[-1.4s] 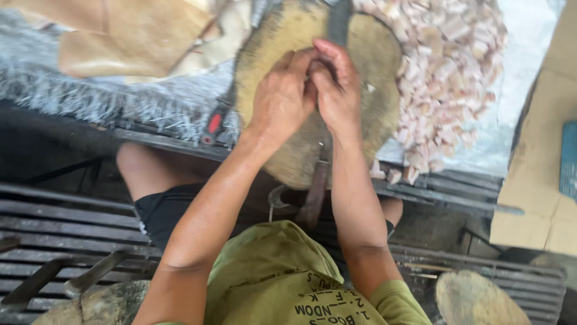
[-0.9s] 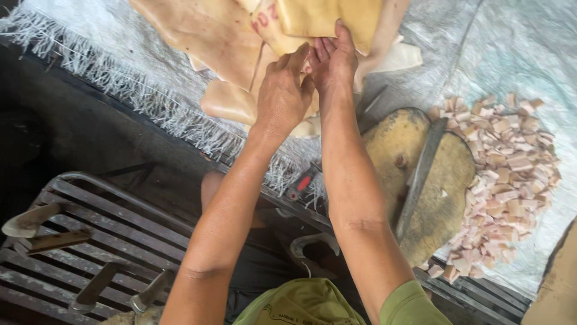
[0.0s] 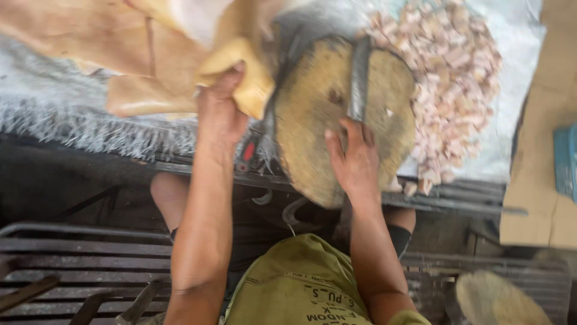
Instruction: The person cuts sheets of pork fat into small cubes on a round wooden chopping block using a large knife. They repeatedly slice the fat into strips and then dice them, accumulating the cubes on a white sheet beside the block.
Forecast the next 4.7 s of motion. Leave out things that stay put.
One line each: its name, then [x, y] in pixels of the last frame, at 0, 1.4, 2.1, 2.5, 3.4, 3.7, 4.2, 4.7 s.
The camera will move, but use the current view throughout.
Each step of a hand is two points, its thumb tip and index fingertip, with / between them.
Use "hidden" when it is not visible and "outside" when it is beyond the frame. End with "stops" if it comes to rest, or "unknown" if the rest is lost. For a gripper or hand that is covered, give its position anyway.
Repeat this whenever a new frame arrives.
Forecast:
large knife with wooden handle: [356, 113] [483, 152] [499, 162] [494, 160] [512, 161] stops
long sheet of pork fat: [236, 63] [387, 119] stops
bunch of pork fat cubes: [446, 90] [446, 90] [453, 100] [462, 105] [452, 94] [456, 98] stops
left hand: [241, 66]/[238, 50] [491, 196]/[502, 168] [462, 161]/[467, 125] [438, 217]/[465, 198] [476, 161]/[491, 138] [435, 185]/[440, 167] [440, 178]/[454, 159] [424, 159]/[447, 125]
right hand: [325, 137]/[341, 120] [454, 204]/[454, 205] [471, 184]/[471, 187] [465, 182]/[463, 185] [404, 201]/[414, 189] [384, 209]/[387, 195] [374, 210]/[373, 199] [377, 208]/[380, 195]

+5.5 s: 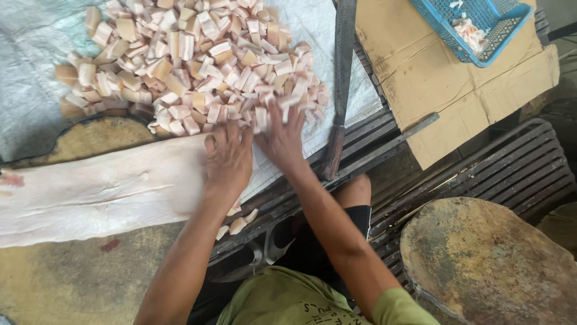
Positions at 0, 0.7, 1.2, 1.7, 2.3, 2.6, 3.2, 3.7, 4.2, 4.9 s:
large knife with wooden handle: [343, 69] [343, 69] [343, 69] [343, 69] [343, 69] [343, 69] [343, 69] [343, 69] [343, 69] [345, 83]
long sheet of pork fat: [108, 191] [108, 191] [108, 191] [108, 191] [108, 191] [108, 191] [104, 182] [81, 196] [148, 239] [171, 197]
left hand: [243, 151]/[245, 127] [229, 178]/[232, 169] [233, 181]/[235, 170] [240, 191]/[237, 171] [122, 209]/[73, 201] [68, 224]/outside outside outside [106, 283]/[80, 268] [106, 195]/[112, 147]
right hand: [254, 134]/[273, 100] [239, 204]/[243, 197] [227, 229]/[223, 217] [266, 136]/[265, 120] [241, 185]/[241, 179] [213, 226]/[194, 196] [194, 181]/[183, 179] [238, 155]/[224, 151] [342, 137]/[367, 122] [338, 132]/[341, 126]

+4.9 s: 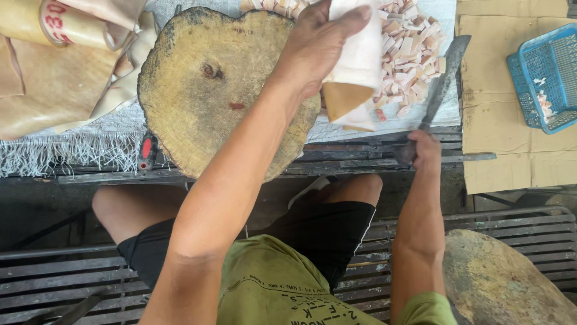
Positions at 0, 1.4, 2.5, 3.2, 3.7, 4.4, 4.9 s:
large knife with wooden handle: [436, 101] [268, 127] [250, 131] [268, 144] [291, 129] [261, 148] [266, 155]
long sheet of pork fat: [353, 63] [254, 143] [310, 120] stops
small rectangular piece of pork fat: hidden hidden [216, 180] [216, 179] [229, 158] [229, 167] [231, 164]
left hand: [353, 21]/[345, 11] [195, 174]/[192, 162] [214, 201]/[212, 190] [205, 190]/[196, 175] [223, 170]/[218, 152] stops
right hand: [411, 136]/[414, 134] [299, 205]/[300, 210] [281, 188]/[287, 183] [301, 208]/[308, 204] [317, 191]/[325, 193] [293, 214]/[295, 186] [304, 222]/[303, 206]

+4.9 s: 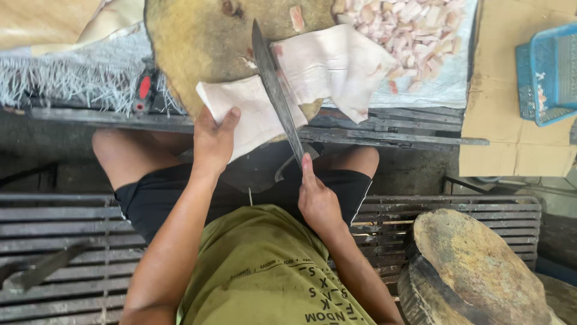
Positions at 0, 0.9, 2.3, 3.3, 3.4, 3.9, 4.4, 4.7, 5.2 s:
large knife with wooden handle: [281, 107] [299, 86] [297, 83] [253, 109] [256, 102] [254, 86] [324, 81] [258, 115] [344, 70]
small rectangular piece of pork fat: [243, 113] [250, 107] [242, 102] [237, 113] [239, 108] [238, 129] [235, 130] [230, 135] [244, 76]
left hand: [234, 113]/[229, 104] [245, 109]/[232, 98] [232, 110]/[220, 98] [227, 114]/[193, 79] [239, 116]/[207, 74] [237, 135]/[222, 120] [229, 133]/[213, 123] [227, 132]/[208, 122] [301, 134]/[309, 91]
right hand: [311, 182]/[314, 163] [310, 167]/[321, 139] [309, 168]/[320, 139] [288, 181]/[291, 148] [288, 178]/[292, 144] [275, 149]/[279, 115] [313, 178]/[327, 156] [299, 185]/[301, 154] [339, 121]/[353, 97]

